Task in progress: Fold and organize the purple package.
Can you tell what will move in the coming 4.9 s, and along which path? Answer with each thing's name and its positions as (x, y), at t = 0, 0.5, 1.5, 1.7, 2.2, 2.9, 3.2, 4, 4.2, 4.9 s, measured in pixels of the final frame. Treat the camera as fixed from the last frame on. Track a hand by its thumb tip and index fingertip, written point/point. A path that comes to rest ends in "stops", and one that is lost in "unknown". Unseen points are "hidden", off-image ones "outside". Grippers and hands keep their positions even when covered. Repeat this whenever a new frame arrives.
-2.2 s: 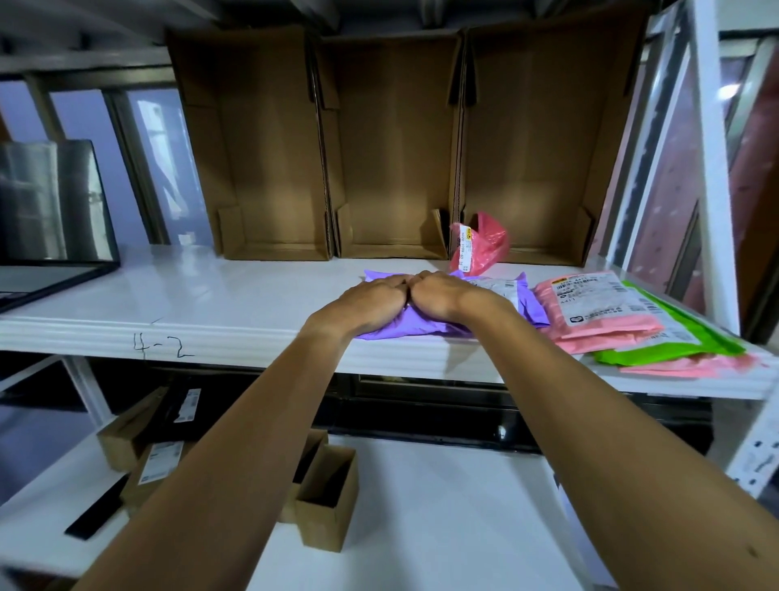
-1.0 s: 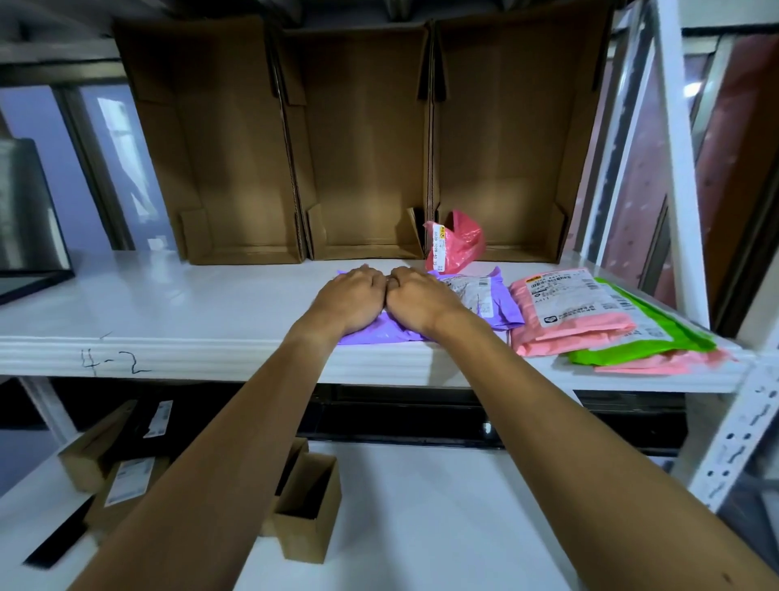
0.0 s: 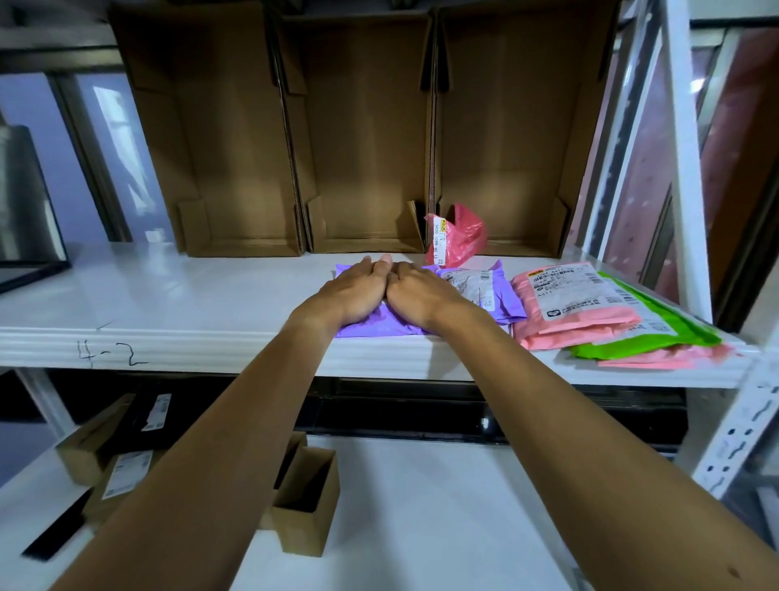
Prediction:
left hand: (392, 248)/(384, 256) (382, 249)/(377, 250) (387, 253)/(381, 256) (385, 253)/(384, 263) (380, 267)/(387, 277) (374, 261)/(385, 277) (400, 252)/(398, 266) (386, 251)/(386, 270) (380, 260)/(382, 271) (380, 267)/(385, 266)
right hand: (394, 276)/(391, 273) (387, 266)/(394, 263) (381, 269)/(380, 269) (382, 270)/(386, 268) (386, 274)/(390, 273) (383, 275)/(382, 278) (381, 277)/(380, 270) (377, 277)/(384, 271) (387, 285)/(391, 273) (394, 281)/(389, 274)

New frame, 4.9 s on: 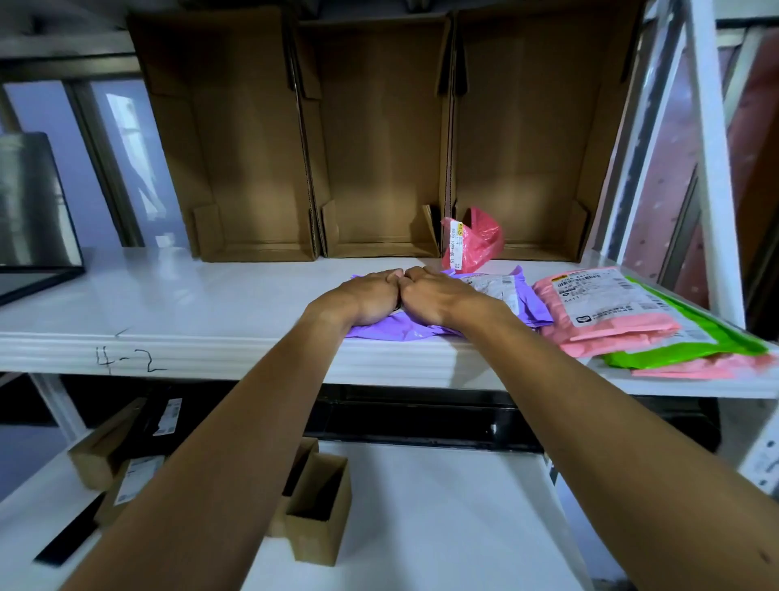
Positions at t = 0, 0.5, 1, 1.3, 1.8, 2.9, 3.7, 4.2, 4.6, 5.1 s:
purple plastic mailer with white label: (399, 314) (396, 308) (400, 300) (401, 300) (403, 298) (402, 301) (402, 316) stops
left hand: (399, 272)/(403, 270) (392, 284)/(378, 272) (393, 302)/(394, 282) (398, 303)/(398, 286) (398, 311)/(388, 289) (381, 292)/(363, 278) (418, 290)/(414, 270) (416, 292)/(405, 276) (417, 298)/(403, 277) (409, 292)/(375, 277)
right hand: (414, 286)/(407, 278) (408, 294)/(407, 283) (405, 285)/(420, 292) (402, 290)/(410, 271) (404, 314)/(433, 280) (422, 286)/(444, 267) (404, 268)/(407, 273) (404, 267)/(404, 272) (406, 271)/(406, 270) (404, 270)/(411, 272)

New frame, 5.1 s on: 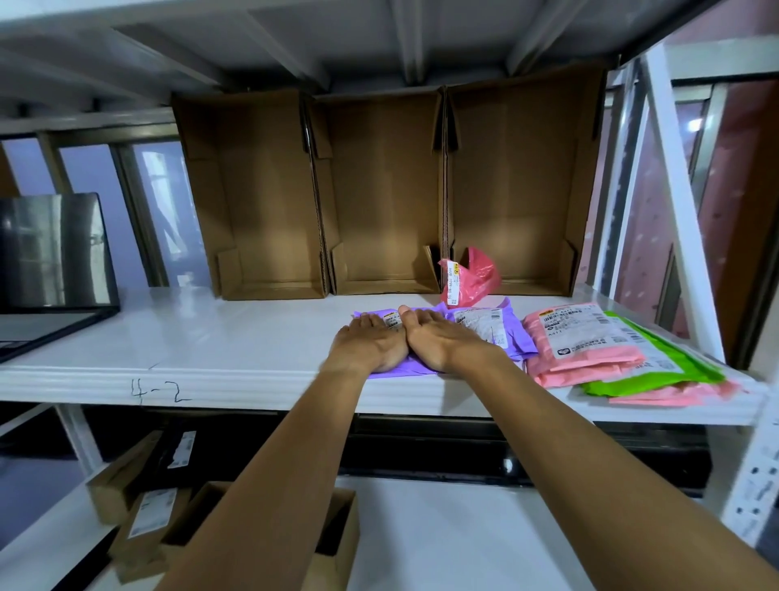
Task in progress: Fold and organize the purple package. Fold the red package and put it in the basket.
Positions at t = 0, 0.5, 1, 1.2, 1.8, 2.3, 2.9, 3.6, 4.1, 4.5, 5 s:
red bubble mailer with white label: (469, 279) (469, 279) (469, 279) (469, 279) (469, 279) (468, 274) (486, 273) (419, 279) (388, 292) (395, 263) (416, 271)
left hand: (409, 327)/(378, 314) (408, 328)/(377, 316) (375, 333)/(364, 318) (374, 339)/(361, 321) (404, 281)/(398, 289) (449, 291)/(447, 292) (460, 281)/(465, 287) (404, 265)/(411, 270) (379, 272)/(384, 284) (339, 278)/(345, 291) (352, 263)/(347, 242)
right hand: (403, 308)/(411, 309) (403, 310)/(406, 305) (411, 331)/(415, 329) (411, 334)/(414, 319) (413, 300)/(433, 294) (468, 291)/(470, 288) (477, 316)/(479, 300) (430, 305)/(446, 246) (391, 300)/(394, 279) (415, 263)/(419, 277) (450, 250)/(436, 263)

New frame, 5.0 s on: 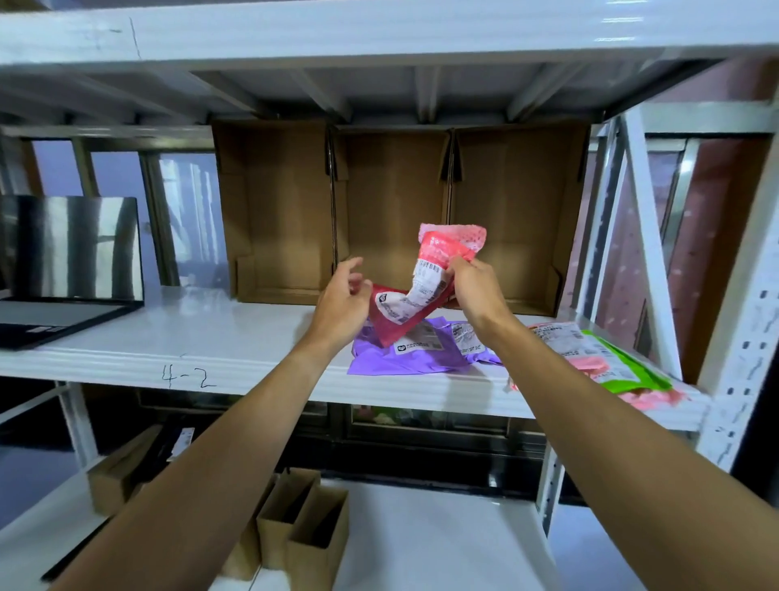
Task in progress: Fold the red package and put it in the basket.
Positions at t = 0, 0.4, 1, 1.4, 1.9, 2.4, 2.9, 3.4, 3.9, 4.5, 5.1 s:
red bubble mailer with white label: (422, 284) (427, 288) (426, 287) (413, 285) (419, 310) (414, 321) (417, 333) (407, 337) stops
left hand: (367, 275)/(363, 256) (404, 298)/(401, 300) (402, 316)/(388, 310) (355, 289)/(355, 300) (407, 301)/(404, 300) (398, 312)/(388, 286) (414, 328)/(415, 313) (407, 330)/(404, 315) (412, 331)/(401, 317) (409, 330)/(392, 320) (398, 318)/(401, 315)
right hand: (452, 268)/(439, 278) (449, 271)/(437, 271) (452, 267)/(439, 268) (454, 265)/(450, 259) (431, 278)/(433, 270) (441, 308)/(442, 291) (442, 304)/(441, 293) (415, 329)/(413, 326) (416, 329)/(416, 319) (421, 335)/(422, 328) (425, 331)/(422, 344)

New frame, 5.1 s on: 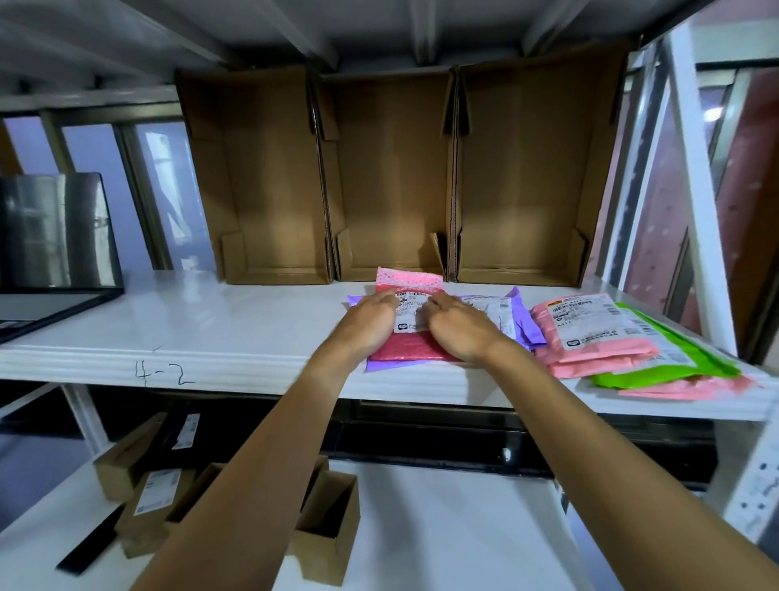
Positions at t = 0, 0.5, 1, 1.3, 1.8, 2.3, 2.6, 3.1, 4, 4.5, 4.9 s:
red bubble mailer with white label: (410, 314) (412, 315) (413, 312) (414, 311) (414, 312) (412, 317) (412, 316) (410, 309) (409, 310) (409, 294) (407, 293)
left hand: (398, 297)/(403, 292) (406, 310)/(412, 297) (416, 311)/(416, 303) (400, 302)/(400, 304) (409, 299)/(408, 292) (403, 301)/(403, 301) (404, 299)/(403, 297) (390, 277)/(399, 288) (394, 285)/(376, 288) (388, 291)/(396, 294) (388, 292)/(392, 290)
right hand: (430, 311)/(428, 325) (414, 311)/(407, 295) (414, 312)/(405, 301) (415, 311)/(420, 302) (414, 300)/(420, 295) (415, 301)/(411, 302) (414, 300)/(411, 300) (417, 292)/(424, 291) (432, 283)/(457, 269) (435, 291)/(451, 258) (434, 283)/(450, 252)

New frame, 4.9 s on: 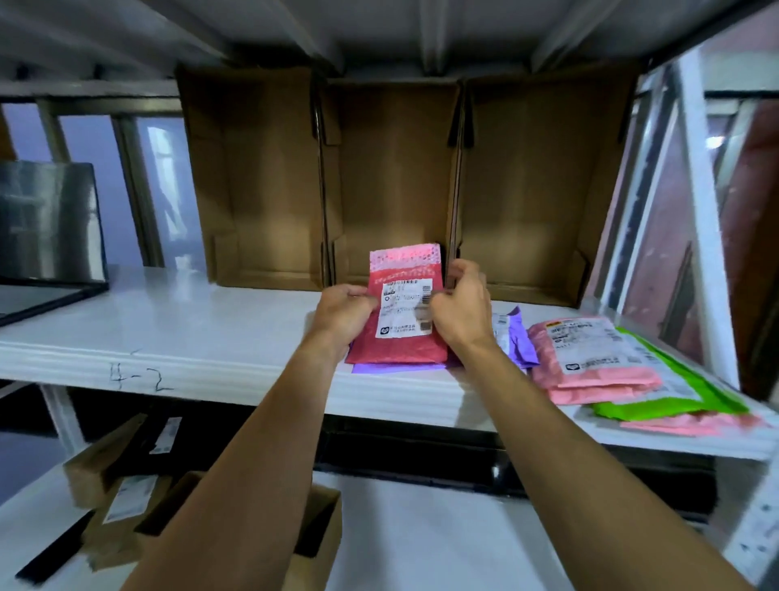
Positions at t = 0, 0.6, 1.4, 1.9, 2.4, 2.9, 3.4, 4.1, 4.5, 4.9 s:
red bubble mailer with white label: (403, 306) (403, 298) (416, 336) (438, 428) outside outside outside outside outside outside
left hand: (383, 304)/(388, 301) (378, 294)/(383, 294) (368, 325)/(375, 344) (378, 411)/(387, 429) outside outside outside outside outside outside
right hand: (432, 296)/(449, 265) (433, 292)/(423, 301) (454, 325)/(440, 332) (492, 430)/(475, 438) outside outside outside outside outside outside

